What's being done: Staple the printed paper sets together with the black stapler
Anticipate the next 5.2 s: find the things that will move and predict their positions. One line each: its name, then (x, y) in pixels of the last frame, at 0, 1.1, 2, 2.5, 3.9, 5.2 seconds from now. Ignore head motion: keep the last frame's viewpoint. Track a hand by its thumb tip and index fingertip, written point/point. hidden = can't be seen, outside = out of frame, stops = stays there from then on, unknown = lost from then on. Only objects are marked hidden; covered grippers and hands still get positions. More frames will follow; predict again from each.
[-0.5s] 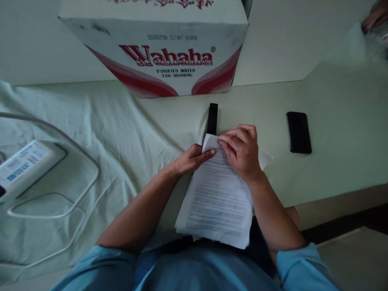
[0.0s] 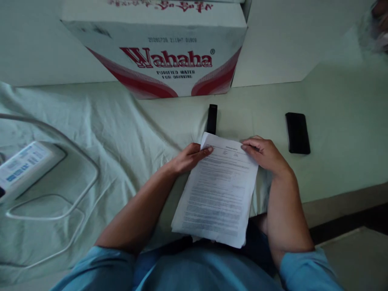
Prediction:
stack of printed white papers: (217, 188) (220, 183) (215, 175) (213, 179) (214, 179) (217, 166)
black stapler: (212, 119) (212, 119) (212, 119) (212, 119) (213, 118) (215, 109)
left hand: (216, 149)/(207, 163) (203, 133)/(197, 148) (192, 122)/(193, 136) (199, 156)/(195, 166) (196, 142)/(214, 127) (181, 132)/(189, 140)
right hand: (242, 145)/(238, 149) (247, 138)/(248, 147) (237, 146)/(232, 143) (238, 140)/(233, 147) (237, 142)/(240, 151) (243, 140)/(246, 142)

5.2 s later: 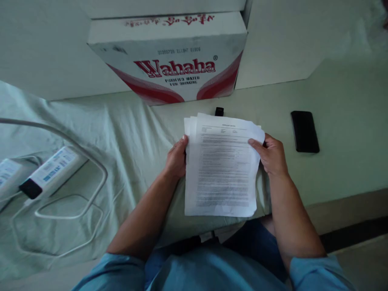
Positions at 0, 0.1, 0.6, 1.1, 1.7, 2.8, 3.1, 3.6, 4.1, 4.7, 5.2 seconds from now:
stack of printed white papers: (223, 166) (224, 165) (225, 163) (224, 166) (224, 165) (192, 122) (201, 117) (210, 130) (227, 138) (230, 191) (224, 186)
left hand: (187, 134)/(196, 142) (185, 134)/(196, 140) (188, 135)/(195, 137) (192, 137)/(197, 137) (190, 136)/(194, 138) (157, 126)/(162, 122) (165, 126)/(169, 118) (184, 154)/(179, 142) (181, 143)/(178, 139) (210, 169)/(197, 171) (201, 145)/(199, 148)
right hand: (248, 140)/(251, 142) (252, 139)/(253, 140) (252, 137)/(251, 140) (249, 140)/(249, 143) (252, 136)/(254, 139) (249, 141)/(244, 130) (228, 151)/(231, 138) (248, 161)/(247, 152) (245, 155)/(245, 144) (241, 164)/(236, 145) (242, 145)/(247, 155)

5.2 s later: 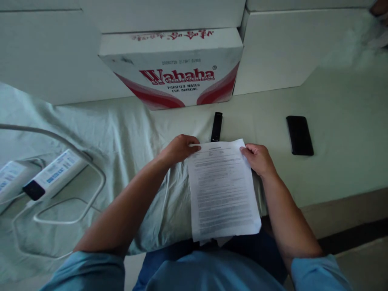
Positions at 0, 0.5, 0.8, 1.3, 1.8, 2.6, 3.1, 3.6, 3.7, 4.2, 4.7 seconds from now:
stack of printed white papers: (222, 188) (219, 182) (219, 183) (219, 183) (228, 191) (215, 166) (225, 159) (216, 166) (217, 165) (219, 164) (196, 133)
left hand: (200, 147)/(198, 151) (195, 138)/(203, 129) (207, 139)/(217, 132) (206, 146)/(223, 138) (185, 138)/(188, 128) (183, 136)/(193, 140) (178, 134)/(199, 138) (185, 137)/(199, 141) (184, 137)/(198, 140) (185, 138)/(199, 140) (169, 133)/(174, 130)
right hand: (239, 148)/(245, 158) (244, 146)/(246, 155) (243, 145)/(246, 155) (243, 145)/(246, 155) (241, 150)/(242, 158) (241, 147)/(247, 150) (262, 136)/(263, 138) (246, 142)/(245, 144) (251, 139)/(249, 142) (251, 139)/(249, 143) (254, 138)/(251, 133)

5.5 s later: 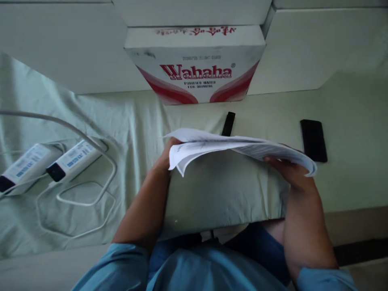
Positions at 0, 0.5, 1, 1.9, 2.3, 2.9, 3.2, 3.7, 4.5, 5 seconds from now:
stack of printed white papers: (236, 146) (236, 142) (235, 139) (237, 193) (224, 186) (222, 185) (216, 180) (217, 180) (218, 182) (217, 184)

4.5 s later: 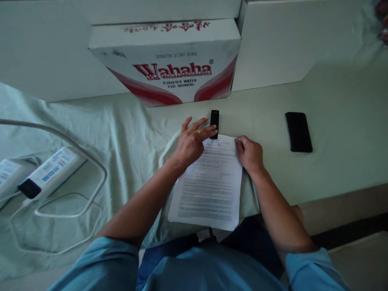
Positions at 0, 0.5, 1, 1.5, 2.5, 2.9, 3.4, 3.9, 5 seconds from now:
stack of printed white papers: (209, 181) (208, 183) (222, 179) (216, 168) (215, 168) (214, 166) (214, 162) (226, 159) (222, 164)
black stapler: (215, 124) (214, 124) (215, 116) stops
left hand: (201, 135)/(218, 133) (199, 139)/(217, 132) (179, 138)/(193, 141) (200, 155)/(201, 162) (200, 156)/(202, 162) (196, 154)/(196, 156) (184, 145)/(193, 145) (187, 144)/(194, 146) (187, 148)/(199, 152)
right hand: (237, 140)/(235, 145) (235, 141)/(232, 145) (245, 137)/(243, 141) (257, 133)/(255, 133) (287, 132)/(309, 127) (288, 136)/(287, 130) (237, 146)/(240, 145) (261, 139)/(264, 140) (250, 142)/(252, 150)

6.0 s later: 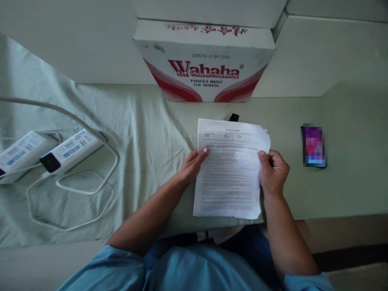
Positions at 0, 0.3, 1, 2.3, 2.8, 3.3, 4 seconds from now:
left hand: (208, 148)/(214, 151) (211, 149)/(216, 154) (211, 149)/(215, 148) (203, 137)/(211, 142) (206, 139)/(212, 143) (204, 138)/(211, 142) (201, 135)/(209, 142)
right hand: (260, 152)/(260, 158) (259, 150)/(266, 146) (261, 150)/(265, 149) (260, 148)/(265, 148) (262, 146)/(266, 148) (259, 146)/(263, 149) (264, 145)/(266, 147)

